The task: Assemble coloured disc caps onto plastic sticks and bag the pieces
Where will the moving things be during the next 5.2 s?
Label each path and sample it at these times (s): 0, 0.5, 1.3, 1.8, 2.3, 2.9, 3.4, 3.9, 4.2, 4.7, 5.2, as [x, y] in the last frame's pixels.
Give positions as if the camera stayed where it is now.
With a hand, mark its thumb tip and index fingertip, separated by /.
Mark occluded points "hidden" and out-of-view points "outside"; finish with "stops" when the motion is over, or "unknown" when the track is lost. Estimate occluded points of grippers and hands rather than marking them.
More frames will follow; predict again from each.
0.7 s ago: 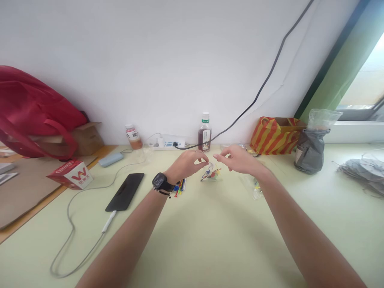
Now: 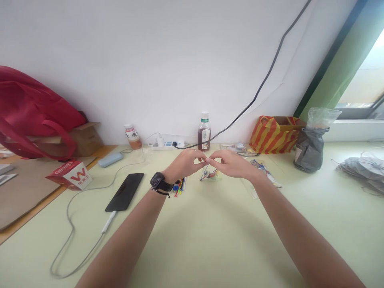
clear zip bag of coloured pieces: [209, 171] [212, 174] [205, 172] [205, 170] [203, 170] [204, 172] [204, 170] [204, 171] [204, 172] [204, 167] [210, 199]
left hand: [208, 162]/[208, 164] [207, 163]/[208, 165] [205, 163]/[207, 168] [203, 161]/[207, 166] [202, 161]/[206, 164] [203, 162]/[205, 165] [202, 162]/[205, 165] [202, 162]/[204, 165] [201, 161]/[202, 164] [202, 150]/[202, 139] [213, 188]/[218, 189]
right hand: [207, 160]/[212, 169] [208, 166]/[216, 173] [207, 176]/[203, 169] [206, 174]/[202, 166] [213, 161]/[205, 164] [208, 159]/[204, 163] [212, 155]/[207, 155] [211, 161]/[211, 165] [206, 157]/[217, 171] [215, 157]/[215, 161] [219, 180]/[218, 173]

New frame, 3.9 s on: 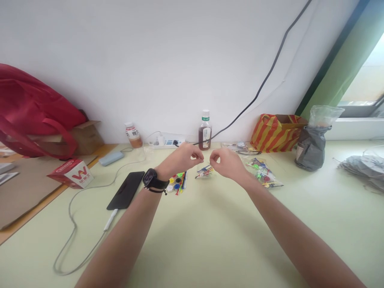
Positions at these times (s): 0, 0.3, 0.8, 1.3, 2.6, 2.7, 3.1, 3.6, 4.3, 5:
clear zip bag of coloured pieces: [205, 170] [205, 170] [205, 165] [211, 197] [211, 203] [211, 202] [210, 204] [209, 207] [211, 204] [210, 202]
left hand: [203, 160]/[204, 164] [202, 159]/[203, 163] [203, 148]/[203, 137] [214, 187]/[219, 187] [204, 178]/[205, 175] [202, 178]/[204, 175] [205, 181]/[203, 174] [206, 183]/[205, 180] [204, 184]/[203, 180] [202, 182]/[203, 180]
right hand: [212, 160]/[211, 163] [207, 155]/[218, 169] [217, 156]/[216, 159] [220, 178]/[219, 172] [219, 178]/[216, 176] [221, 178]/[217, 175] [219, 179]/[219, 177] [216, 181]/[216, 181] [220, 182]/[218, 182] [220, 181]/[218, 181]

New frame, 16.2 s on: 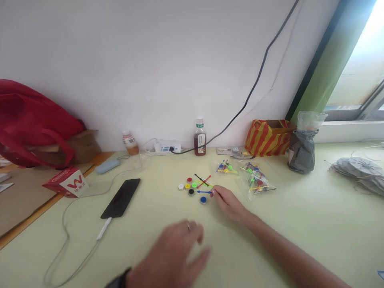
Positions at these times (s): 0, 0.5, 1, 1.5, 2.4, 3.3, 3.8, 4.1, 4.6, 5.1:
blue plastic arrow stick: [205, 192] [202, 192] [203, 195] [205, 198] [203, 199] [206, 197] [195, 204] [183, 187] [175, 187] [168, 186]
blue disc cap: [203, 200] [203, 200] [203, 200] [203, 200] [203, 200] [203, 200] [191, 205] [185, 201] [176, 194] [169, 188]
left hand: [208, 258]/[212, 266] [193, 191]/[196, 190] [196, 196]/[200, 197] [199, 206]/[208, 200] [185, 190]/[191, 181] [202, 222]/[208, 205] [192, 206]/[197, 207] [179, 200]/[189, 203] [179, 194]/[190, 186] [194, 200]/[198, 189]
right hand: [214, 190]/[214, 199] [214, 193]/[210, 196] [213, 198]/[210, 200] [215, 200]/[212, 204] [217, 189]/[230, 207] [218, 196]/[211, 191] [218, 199]/[211, 190] [218, 200]/[212, 189] [212, 201]/[206, 191] [212, 202]/[205, 188]

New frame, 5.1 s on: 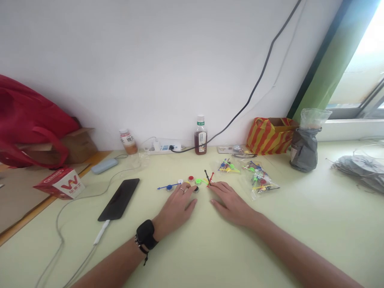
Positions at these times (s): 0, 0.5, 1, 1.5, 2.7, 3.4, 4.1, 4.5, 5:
black disc cap: [196, 189] [197, 201] [197, 201] [200, 203] [194, 192] [196, 193] [203, 208] [207, 206] [204, 200]
black plastic arrow stick: [208, 177] [208, 176] [210, 177] [209, 177] [210, 174] [204, 193] [202, 208] [209, 207] [206, 201]
left hand: [195, 200]/[199, 189] [198, 204]/[203, 201] [198, 204]/[203, 202] [201, 211]/[207, 204] [198, 198]/[196, 188] [200, 198]/[201, 191] [205, 212]/[206, 210] [207, 211]/[206, 204] [203, 203]/[201, 198]
right hand: [214, 202]/[206, 188] [215, 202]/[208, 190] [215, 202]/[208, 191] [214, 202]/[207, 188] [228, 182]/[222, 178] [218, 200]/[212, 193] [213, 204]/[213, 204] [215, 195]/[211, 184] [219, 196]/[231, 220]

